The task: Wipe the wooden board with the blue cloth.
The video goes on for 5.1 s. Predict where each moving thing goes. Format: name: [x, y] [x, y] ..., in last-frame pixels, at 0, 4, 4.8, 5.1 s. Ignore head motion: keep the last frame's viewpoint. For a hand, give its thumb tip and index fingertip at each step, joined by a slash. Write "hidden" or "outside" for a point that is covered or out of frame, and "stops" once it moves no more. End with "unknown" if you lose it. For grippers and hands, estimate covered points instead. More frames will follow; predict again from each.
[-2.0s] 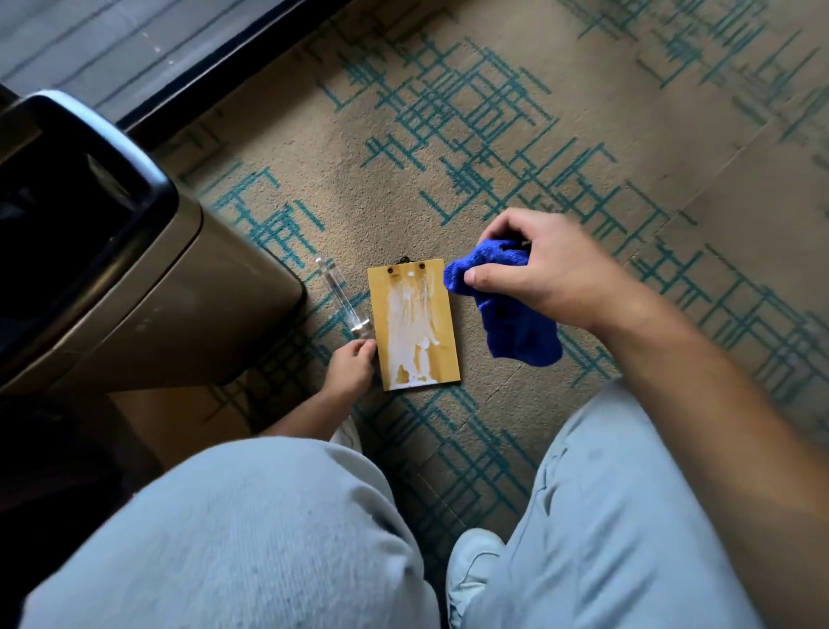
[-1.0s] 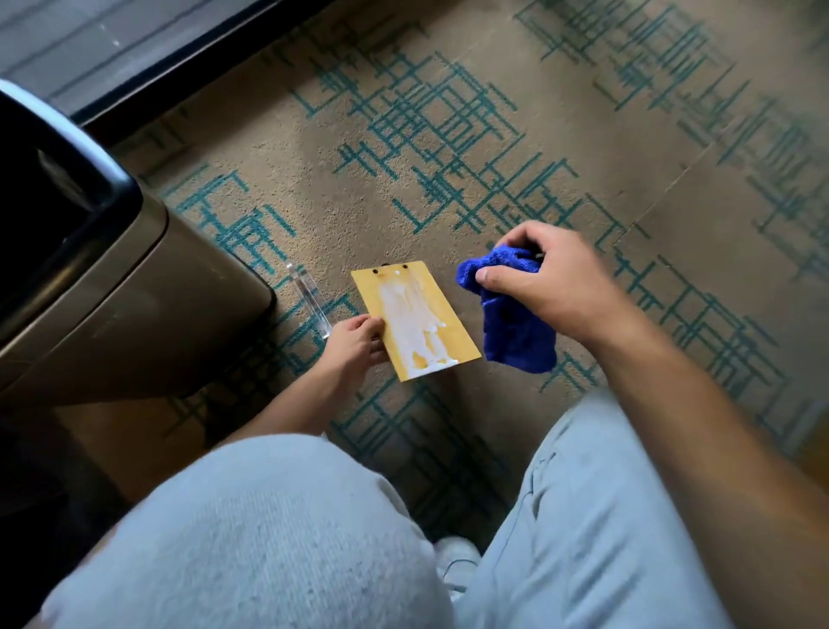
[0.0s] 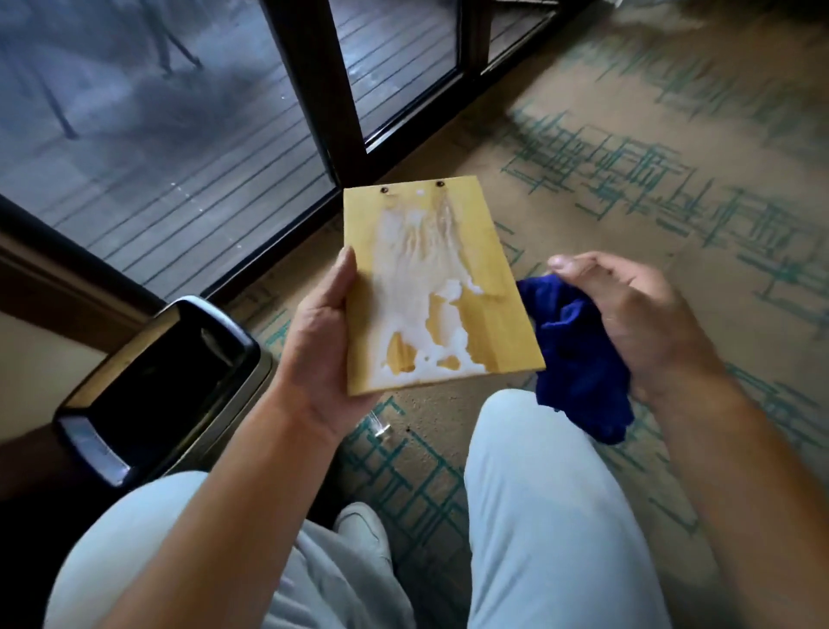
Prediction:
wooden clipboard: [430, 283] [464, 313] [438, 305] [465, 311]
blue cloth: [578, 353] [490, 309] [471, 331] [541, 247]
left hand: [363, 256]/[424, 251] [383, 243]/[428, 287] [345, 247]/[396, 298] [380, 246]/[424, 292]
right hand: [551, 259]/[542, 286] [449, 288]/[440, 255] [436, 321]/[418, 285] [506, 177]/[504, 145]

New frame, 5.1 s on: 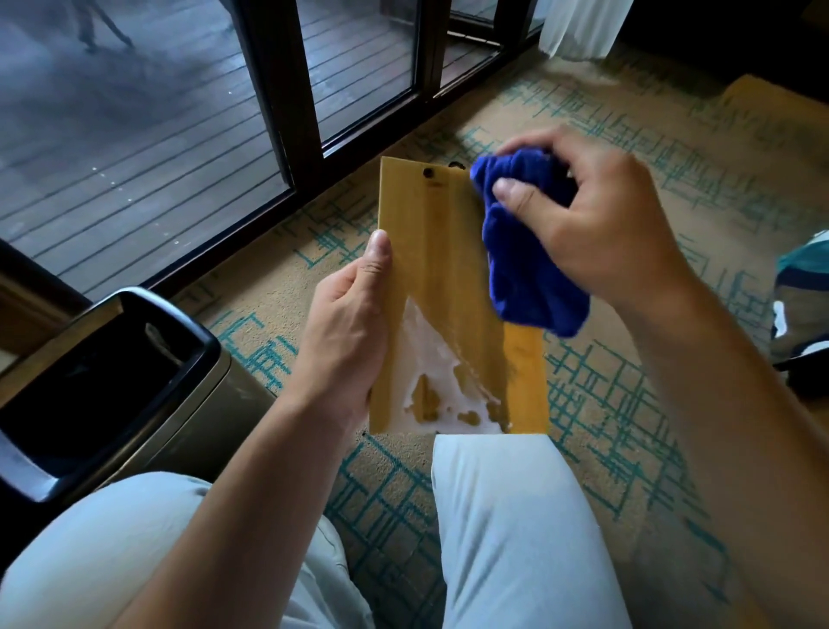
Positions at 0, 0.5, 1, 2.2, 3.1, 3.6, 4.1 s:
wooden clipboard: [453, 301] [437, 297] [461, 312] [386, 262] [383, 259] [401, 284] [429, 301]
blue cloth: [526, 244] [451, 325] [479, 338] [411, 302] [435, 220] [463, 236] [518, 192]
left hand: [384, 234]/[425, 279] [365, 237]/[416, 269] [389, 242]/[482, 275] [321, 243]/[402, 230] [323, 236]/[391, 223] [307, 236]/[403, 235] [336, 239]/[410, 241]
right hand: [501, 180]/[496, 152] [424, 316]/[407, 275] [442, 315]/[439, 281] [400, 289]/[390, 246] [412, 200]/[421, 152] [415, 235]/[448, 169] [472, 166]/[504, 136]

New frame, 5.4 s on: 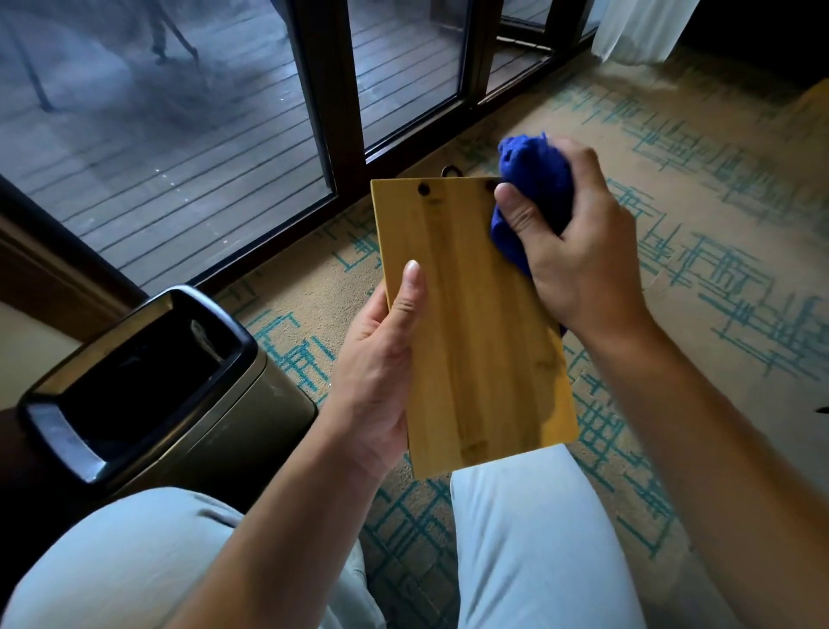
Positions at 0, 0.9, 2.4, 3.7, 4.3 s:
wooden clipboard: [471, 322] [447, 243] [408, 294] [415, 281] [426, 368]
blue cloth: [534, 197] [536, 326] [519, 324] [558, 342] [542, 396]
left hand: [420, 275]/[448, 261] [386, 246]/[407, 236] [335, 318]/[374, 295] [390, 302]/[401, 287] [409, 390]/[409, 382]
right hand: [506, 180]/[536, 153] [501, 264]/[493, 236] [540, 258]/[481, 274] [539, 335]/[538, 306] [523, 392]/[528, 369]

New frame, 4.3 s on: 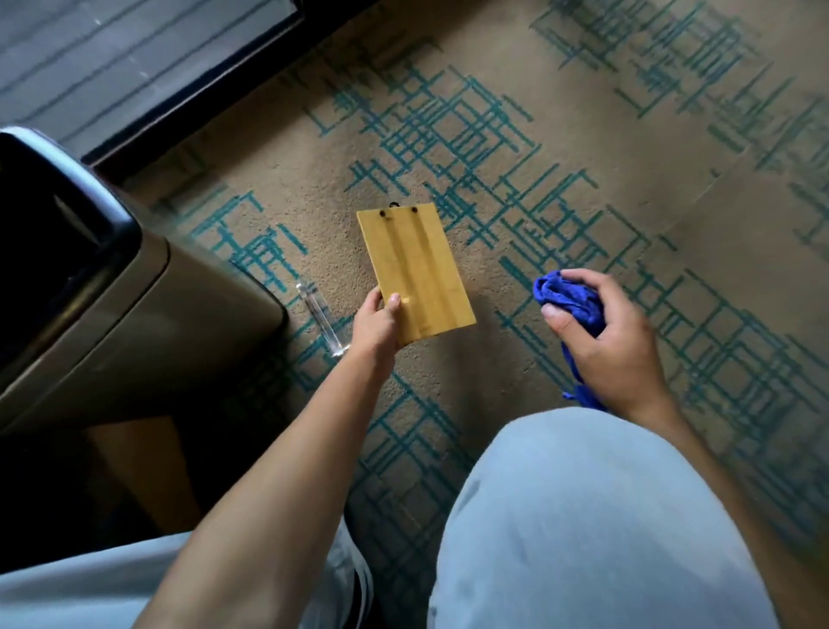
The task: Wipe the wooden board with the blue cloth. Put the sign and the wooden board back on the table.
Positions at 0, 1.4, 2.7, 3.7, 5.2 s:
blue cloth: [573, 318] [546, 350] [493, 200] [362, 180] hidden
left hand: [394, 297]/[396, 287] [406, 323]/[371, 288] [472, 149]/[455, 152] [365, 148]/[356, 148] unknown
right hand: [546, 312]/[557, 280] [516, 355]/[527, 321] [494, 180]/[493, 166] [413, 231]/[424, 223] unknown

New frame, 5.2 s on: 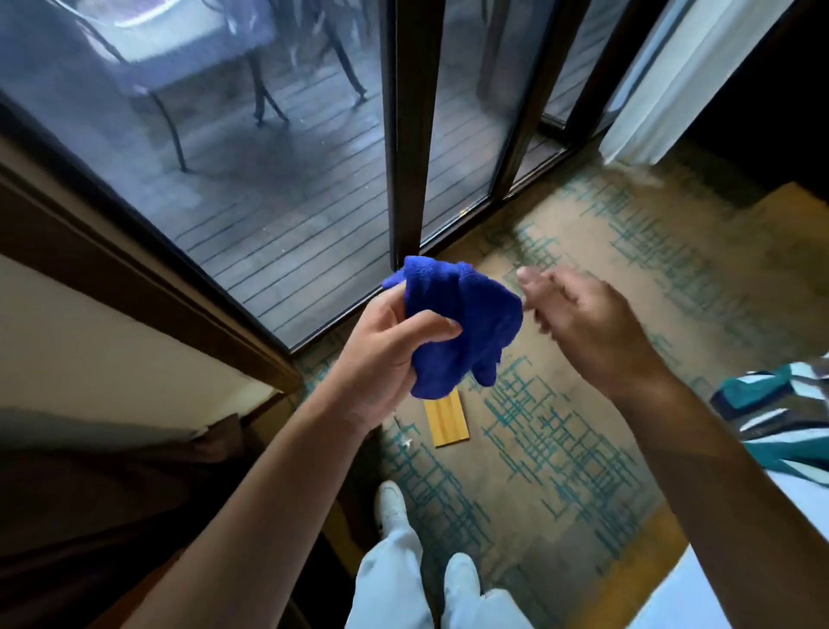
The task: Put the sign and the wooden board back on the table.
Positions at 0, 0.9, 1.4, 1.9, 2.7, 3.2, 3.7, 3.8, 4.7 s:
blue cloth: [456, 322] [362, 348] outside outside outside outside outside outside outside
left hand: [450, 329]/[468, 305] [251, 295]/[207, 292] outside outside outside outside outside outside outside
right hand: [522, 266]/[524, 305] [422, 266]/[395, 213] [168, 604]/[227, 485] outside outside outside outside outside outside

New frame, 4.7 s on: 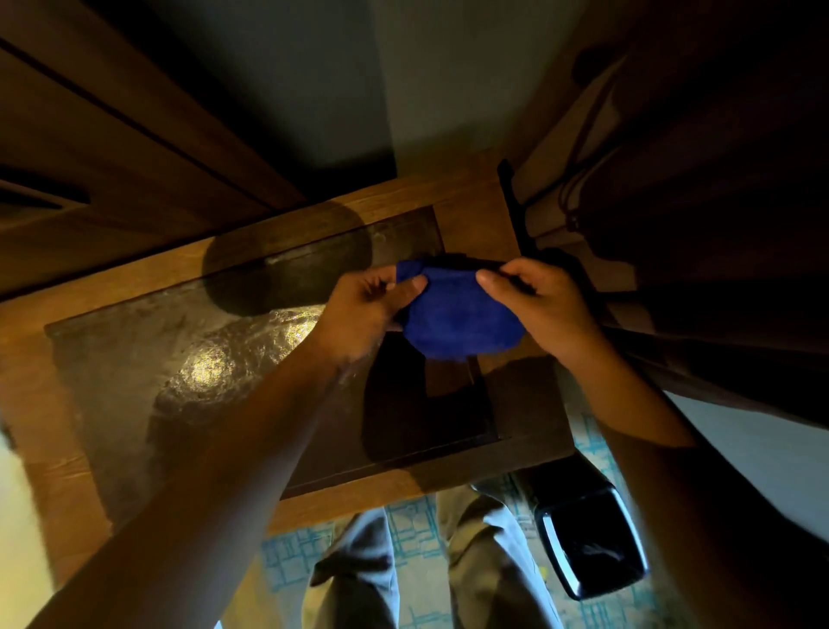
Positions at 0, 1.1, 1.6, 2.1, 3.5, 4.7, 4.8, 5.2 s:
blue cloth: [460, 309] [461, 289] [459, 293] [459, 293] hidden hidden hidden hidden
left hand: [421, 283]/[433, 278] [433, 302]/[422, 272] unknown
right hand: [480, 274]/[491, 294] [497, 297]/[504, 279] unknown

